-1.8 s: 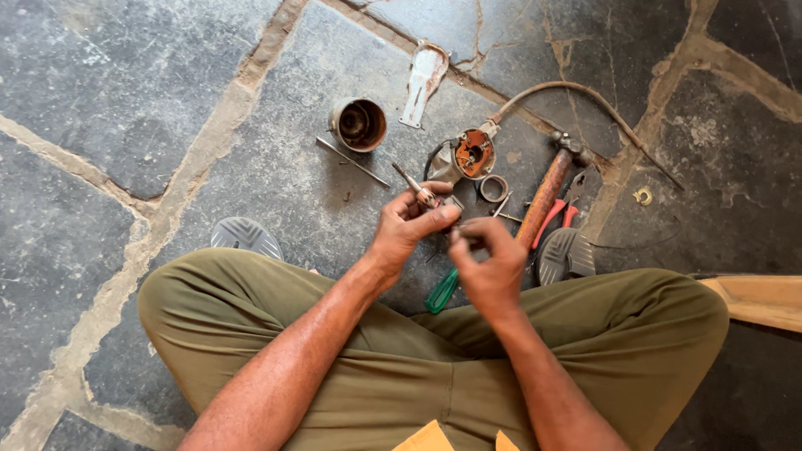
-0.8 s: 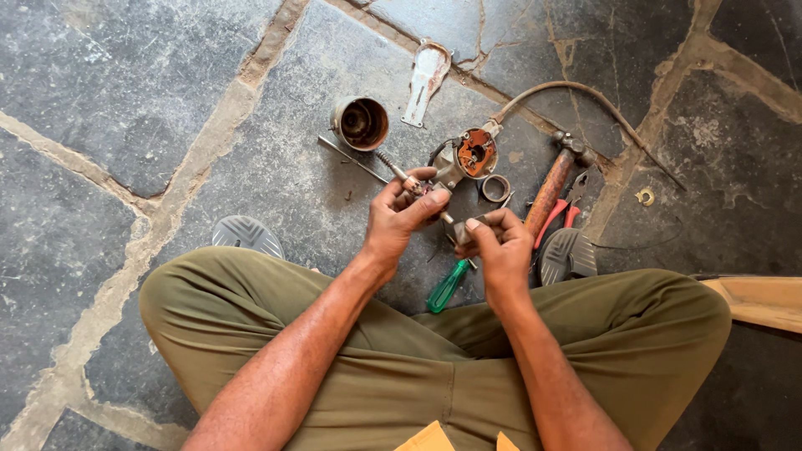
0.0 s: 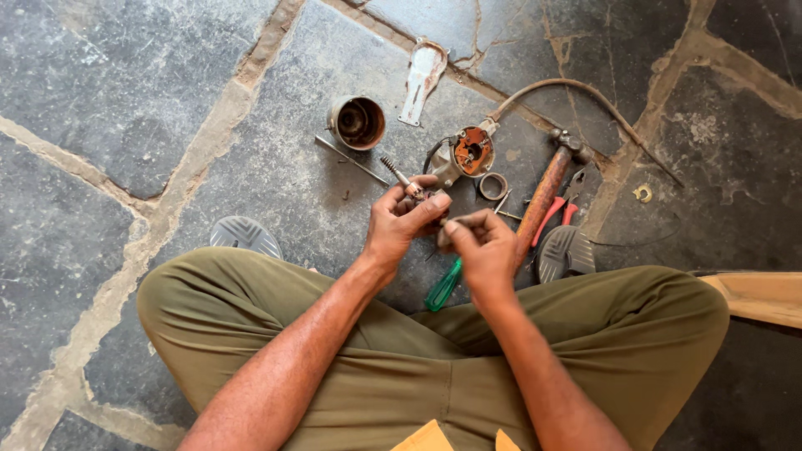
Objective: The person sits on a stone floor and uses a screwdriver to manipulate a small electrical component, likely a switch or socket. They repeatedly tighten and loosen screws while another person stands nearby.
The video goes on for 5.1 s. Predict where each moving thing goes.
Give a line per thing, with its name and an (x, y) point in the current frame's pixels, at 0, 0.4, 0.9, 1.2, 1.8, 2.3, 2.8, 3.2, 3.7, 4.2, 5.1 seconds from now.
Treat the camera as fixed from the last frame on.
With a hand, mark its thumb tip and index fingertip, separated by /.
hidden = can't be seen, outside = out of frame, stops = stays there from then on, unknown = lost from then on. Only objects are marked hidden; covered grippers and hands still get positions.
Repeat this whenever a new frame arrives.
small piece of sandpaper: (446, 234) (447, 223) (453, 228) (454, 230) (458, 232) (455, 231) (449, 227) (453, 227) (447, 228) (475, 220) (454, 229)
left hand: (439, 201)/(434, 183) (436, 197)/(432, 178) (450, 204)/(442, 179) (449, 205)/(442, 181) (452, 210)/(446, 189) (448, 207)/(444, 191) (442, 203)/(436, 195) (447, 205)/(438, 197) (441, 202)/(437, 199) (435, 189)/(431, 184) (443, 203)/(437, 189)
right hand: (451, 223)/(456, 226) (444, 234)/(453, 218) (456, 224)/(454, 221) (458, 230)/(463, 223) (461, 233)/(467, 228) (459, 236)/(461, 230) (453, 240)/(457, 231) (456, 235)/(460, 228) (451, 241)/(455, 232) (487, 215)/(485, 215) (458, 237)/(461, 231)

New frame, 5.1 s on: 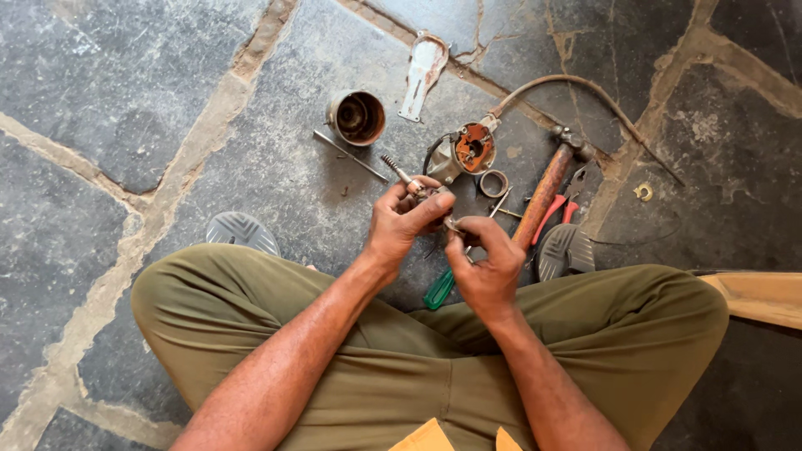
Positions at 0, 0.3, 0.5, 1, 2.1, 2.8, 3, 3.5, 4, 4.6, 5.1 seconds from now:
small motor armature with worm shaft: (422, 194) (428, 197) (421, 193) (438, 197) stops
right hand: (457, 235)/(461, 228) (467, 225)/(468, 219) (456, 234)/(462, 226) (463, 228)/(470, 226) (460, 236)/(468, 228) (468, 222)/(468, 219) (460, 235)/(468, 229) (458, 236)/(466, 231) (458, 234)/(465, 229) (465, 224)/(468, 222) (462, 224)/(465, 223)

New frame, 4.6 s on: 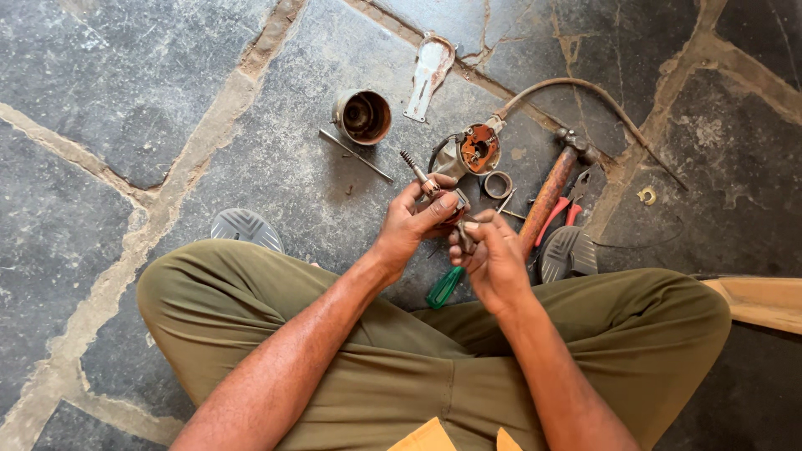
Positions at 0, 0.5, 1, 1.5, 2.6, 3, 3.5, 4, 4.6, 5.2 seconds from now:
small piece of sandpaper: (466, 236) (466, 237) (465, 238) (463, 237) (455, 225) (457, 227) (453, 225) (455, 226) (451, 237) (457, 241)
right hand: (468, 224)/(471, 222) (465, 224)/(469, 223) (467, 224)/(469, 222) (468, 225)/(471, 221) (457, 237)/(465, 232) (458, 231)/(464, 228) (455, 237)/(462, 231) (457, 233)/(464, 231) (458, 227)/(464, 223) (462, 227)/(469, 226)

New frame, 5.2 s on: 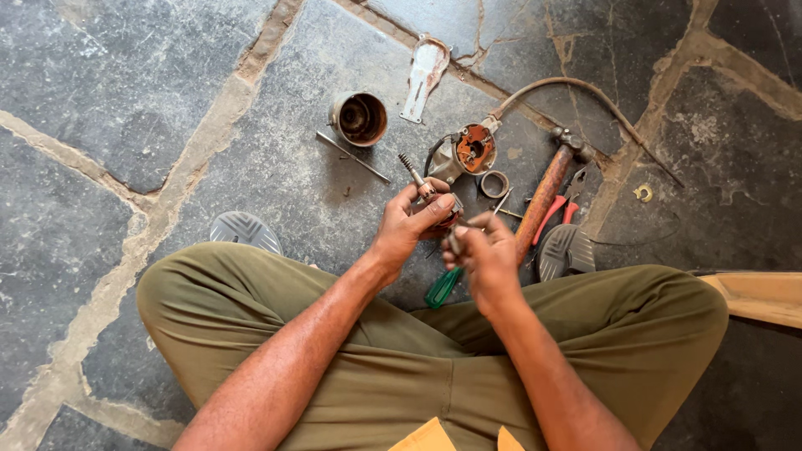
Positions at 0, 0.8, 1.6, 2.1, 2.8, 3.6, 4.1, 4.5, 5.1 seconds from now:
small piece of sandpaper: (455, 241) (456, 238) (449, 225) (450, 229) (456, 227) (460, 242) (457, 240) (456, 236) (453, 229)

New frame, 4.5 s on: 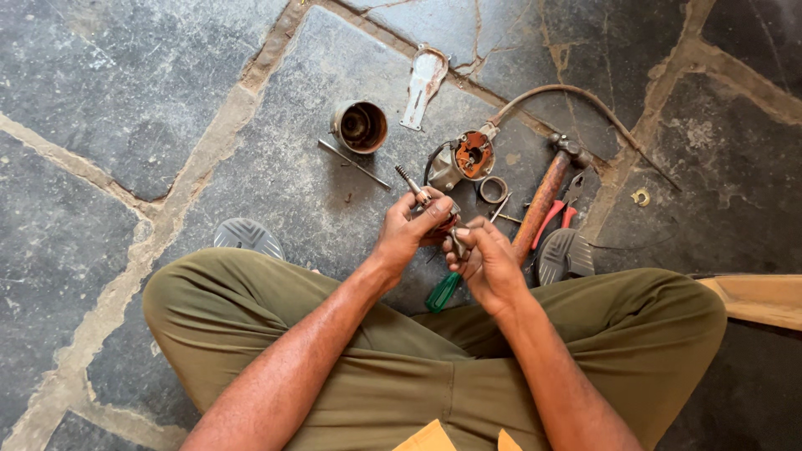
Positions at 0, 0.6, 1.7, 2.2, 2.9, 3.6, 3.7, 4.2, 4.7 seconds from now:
small motor armature with worm shaft: (434, 208) (434, 209) (425, 201) (430, 222) (402, 229) (417, 227) (416, 222) (409, 210) (382, 207)
small piece of sandpaper: (456, 242) (453, 234) (474, 229) (492, 211) (478, 209) (447, 216) (443, 217) (421, 221) (420, 228)
left hand: (444, 203)/(443, 202) (443, 203)/(446, 203) (434, 194)/(433, 186) (437, 221)/(440, 197) (397, 250)/(412, 214) (419, 232)/(421, 205) (420, 238)/(425, 202) (415, 231)/(419, 180) (360, 146)/(388, 167)
right hand: (457, 230)/(464, 228) (456, 241)/(461, 238) (484, 218)/(482, 211) (507, 212)/(500, 195) (480, 210)/(485, 205) (429, 256)/(437, 240) (428, 245)/(434, 232) (419, 221)/(422, 219) (396, 221)/(404, 205)

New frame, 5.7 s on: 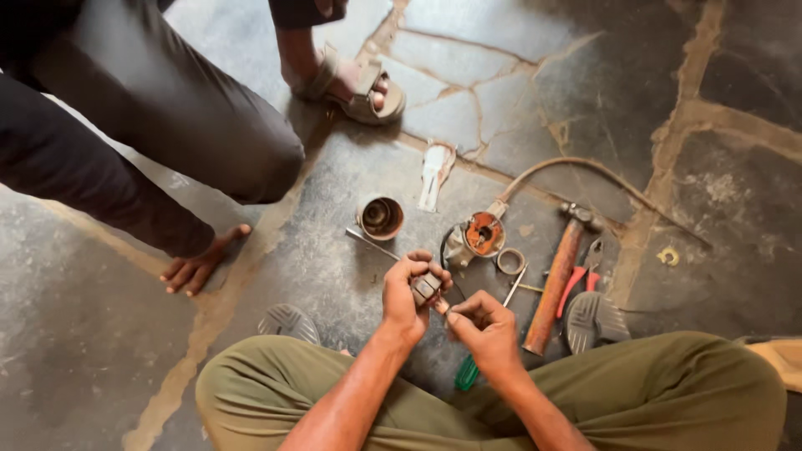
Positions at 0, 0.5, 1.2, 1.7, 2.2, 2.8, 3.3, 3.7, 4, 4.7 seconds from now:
small motor armature with worm shaft: (426, 287) (418, 288) (418, 288) (421, 293) (415, 291) (404, 293) (412, 294) (423, 291) (431, 298) (445, 300)
small piece of sandpaper: (446, 313) (444, 317) (441, 302) (439, 310) (438, 311) (438, 323) (433, 324) (479, 305) (524, 286) (524, 286)
green-handled screwdriver: (474, 363) (474, 363) (474, 363) (474, 363) (474, 363) (474, 363) (474, 363) (474, 363) (472, 350) (517, 374)
left hand: (420, 263)/(427, 254) (413, 263)/(418, 255) (410, 264)/(416, 259) (415, 268)/(422, 260) (412, 267)/(419, 257) (404, 268)/(412, 257) (405, 261)/(417, 259) (438, 275)/(418, 258) (448, 278)/(416, 251) (456, 286)/(440, 257)
right hand: (451, 313)/(454, 314) (450, 314)/(452, 315) (440, 310)/(445, 301) (442, 306)/(443, 311) (433, 323)/(438, 318) (432, 303)/(430, 309) (433, 303)/(433, 307) (492, 281)/(508, 271) (459, 334)/(483, 318) (511, 344)/(499, 333)

